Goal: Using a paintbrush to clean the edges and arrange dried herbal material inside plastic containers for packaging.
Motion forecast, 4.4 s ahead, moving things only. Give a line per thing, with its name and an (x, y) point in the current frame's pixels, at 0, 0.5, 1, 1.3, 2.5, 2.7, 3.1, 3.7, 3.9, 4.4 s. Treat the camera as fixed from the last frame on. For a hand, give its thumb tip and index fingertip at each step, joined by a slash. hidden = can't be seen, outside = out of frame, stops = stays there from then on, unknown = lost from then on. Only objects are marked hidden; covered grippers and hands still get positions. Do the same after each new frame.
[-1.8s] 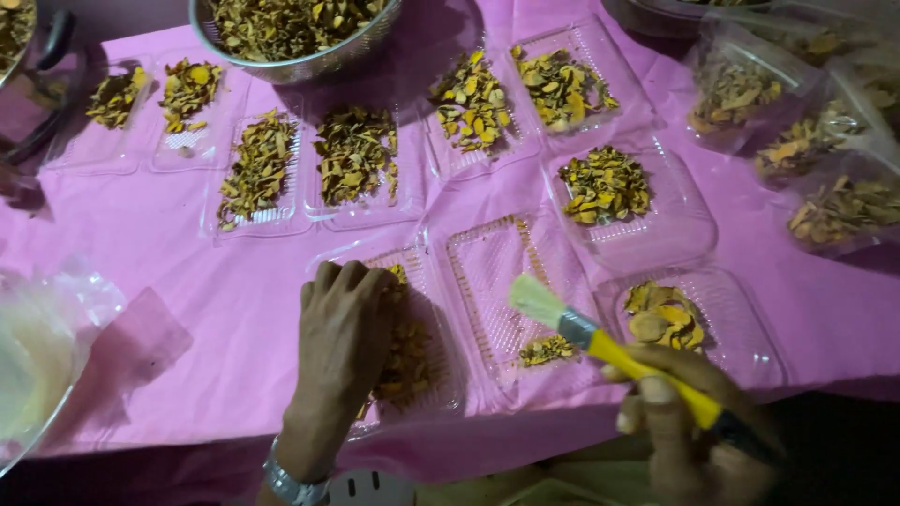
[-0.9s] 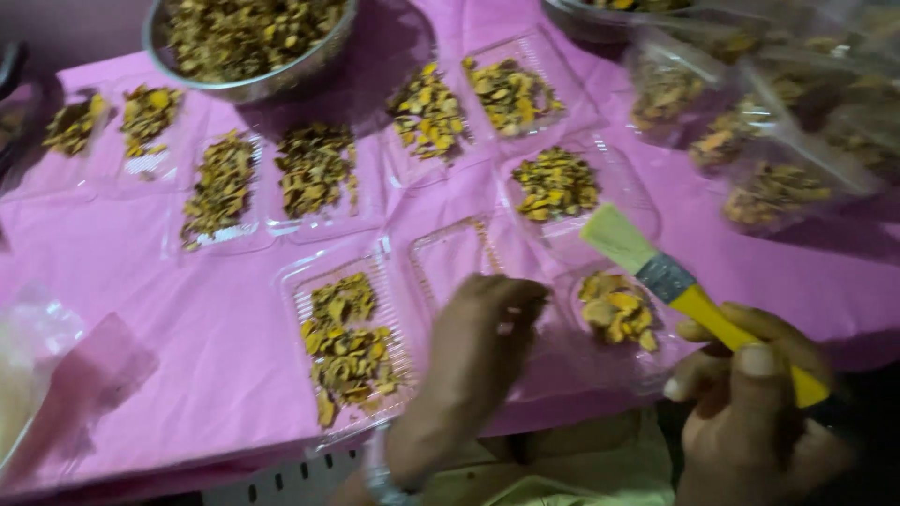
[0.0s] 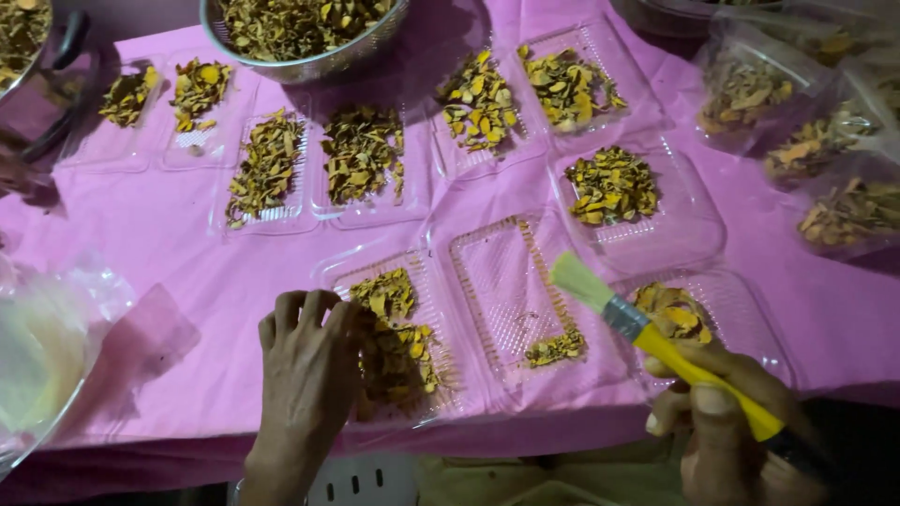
yellow-handled paintbrush: (675, 357) (555, 381) (598, 378) (589, 378) (477, 385) (466, 390) (539, 422) outside outside outside
dried herb slice: hidden hidden hidden hidden (375, 319) (376, 321) (407, 324) (617, 346) hidden hidden
left hand: (354, 349)/(352, 311) (358, 318)/(364, 306) (395, 358)/(380, 295) (385, 336)/(378, 320) (358, 349)/(376, 311) (363, 341)/(380, 311) (390, 351)/(405, 321) (603, 354)/(616, 344) (641, 324)/(654, 352) (527, 270)/(544, 272)
right hand: (711, 391)/(698, 348) (574, 403)/(557, 367) (615, 399)/(592, 365) (607, 399)/(585, 365) (492, 424)/(480, 376) (483, 425)/(469, 384) (551, 446)/(533, 411) outside outside outside

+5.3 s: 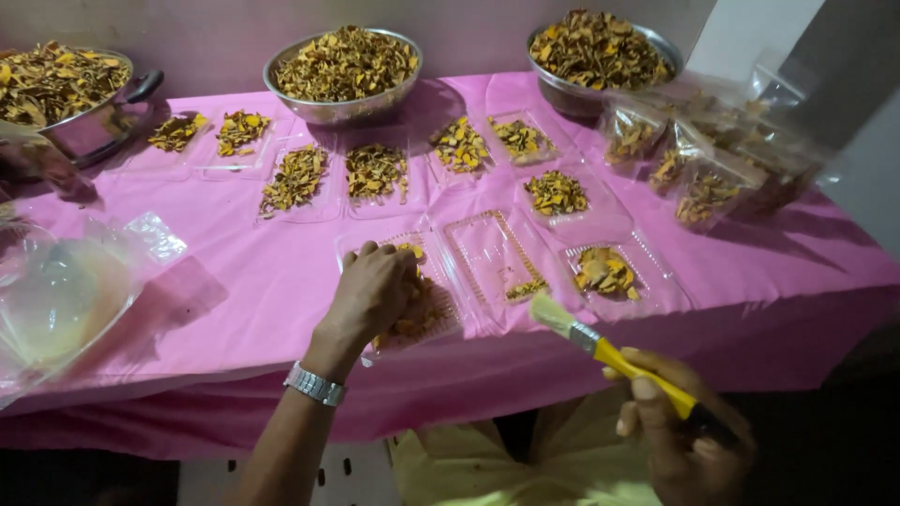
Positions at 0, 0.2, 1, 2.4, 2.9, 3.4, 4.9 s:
yellow-handled paintbrush: (630, 367) (596, 361) (512, 314) (577, 286) (737, 306) (692, 305) (553, 273)
dried herb slice: hidden hidden (407, 262) (444, 273) hidden hidden hidden
left hand: (403, 280)/(407, 279) (392, 269)/(394, 285) (388, 272)/(408, 267) (440, 270)/(441, 277) (565, 240)/(576, 256) (382, 265)/(395, 254) (440, 252)/(441, 252)
right hand: (647, 380)/(631, 356) (609, 372)/(597, 350) (518, 323)/(509, 303) (597, 303)/(587, 285) (764, 316)/(742, 299) (719, 313)/(697, 296) (568, 289)/(552, 304)

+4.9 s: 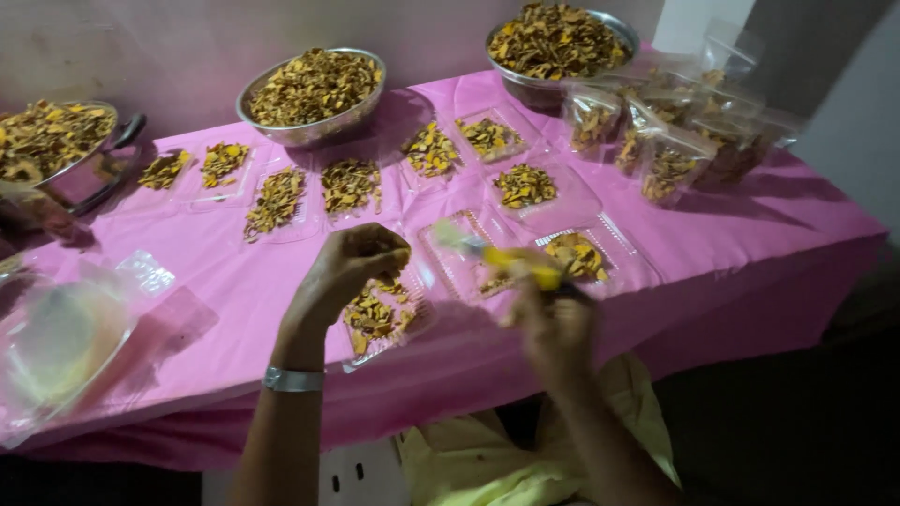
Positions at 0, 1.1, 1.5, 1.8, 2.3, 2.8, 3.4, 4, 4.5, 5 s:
yellow-handled paintbrush: (512, 261) (661, 267) (660, 269) (667, 271) (663, 276) (505, 295) (533, 255) (745, 254) (745, 261) (716, 266)
dried herb slice: hidden hidden hidden hidden hidden (384, 258) (403, 257) hidden hidden hidden
left hand: (406, 253)/(409, 253) (375, 245)/(386, 241) (381, 243)/(390, 252) (383, 250)/(389, 250) (376, 242)/(383, 241) (373, 264)/(383, 260) (406, 266)/(411, 253) (539, 226)/(554, 235) (511, 374)/(524, 369) (470, 449)/(495, 445)
right hand: (528, 275)/(515, 291) (692, 273)/(667, 265) (687, 274)/(663, 263) (692, 276)/(667, 266) (690, 281)/(665, 268) (514, 308)/(501, 291) (559, 281)/(537, 323) (784, 273)/(759, 256) (793, 277)/(763, 260) (759, 280)/(733, 271)

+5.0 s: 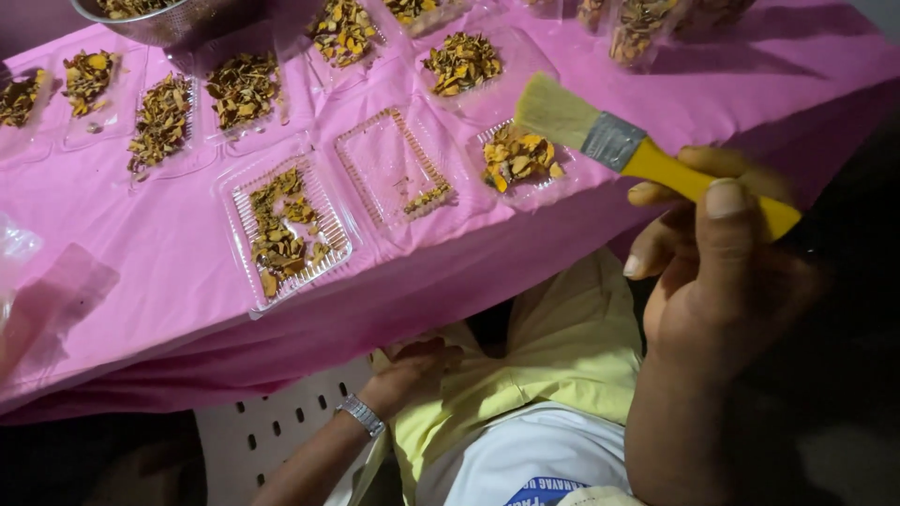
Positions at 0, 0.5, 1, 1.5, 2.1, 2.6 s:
yellow-handled paintbrush: (668, 171) (652, 182) (603, 192) (540, 162) (653, 172) (586, 185)
left hand: (438, 370)/(463, 363) (458, 368)/(449, 369) (361, 258)/(382, 264) (348, 203)/(352, 193) (349, 165)/(348, 179) (294, 251)/(280, 259)
right hand: (723, 190)/(693, 175) (705, 191)/(669, 176) (627, 207)/(603, 185) (573, 174)/(547, 175) (701, 183)/(674, 164) (631, 192)/(607, 177)

